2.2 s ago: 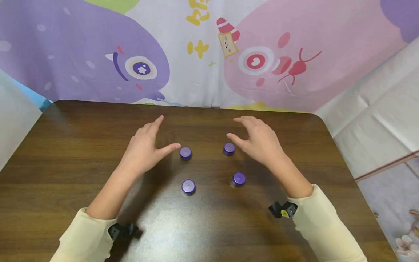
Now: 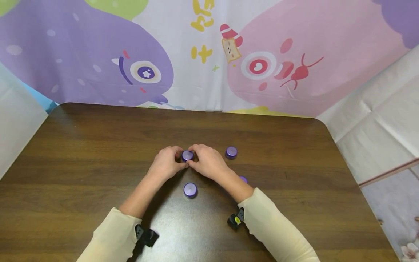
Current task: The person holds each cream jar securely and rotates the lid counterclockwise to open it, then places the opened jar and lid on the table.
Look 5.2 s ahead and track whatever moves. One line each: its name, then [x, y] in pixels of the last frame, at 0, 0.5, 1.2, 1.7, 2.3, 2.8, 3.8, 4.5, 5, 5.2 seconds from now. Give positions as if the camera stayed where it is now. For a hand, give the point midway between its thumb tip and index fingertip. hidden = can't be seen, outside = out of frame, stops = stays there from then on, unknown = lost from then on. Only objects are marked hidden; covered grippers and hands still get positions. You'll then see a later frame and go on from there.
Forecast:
small purple cream jar with lid: [188, 156] [188, 156] [189, 152] [193, 149] [196, 152] [196, 152] [197, 153] stops
left hand: [185, 157] [185, 158] [187, 155] [191, 152] [194, 154] [194, 155] [195, 155] stops
right hand: [188, 155] [187, 154] [189, 151] [190, 150] [192, 150] [195, 151] [195, 151] [196, 152] stops

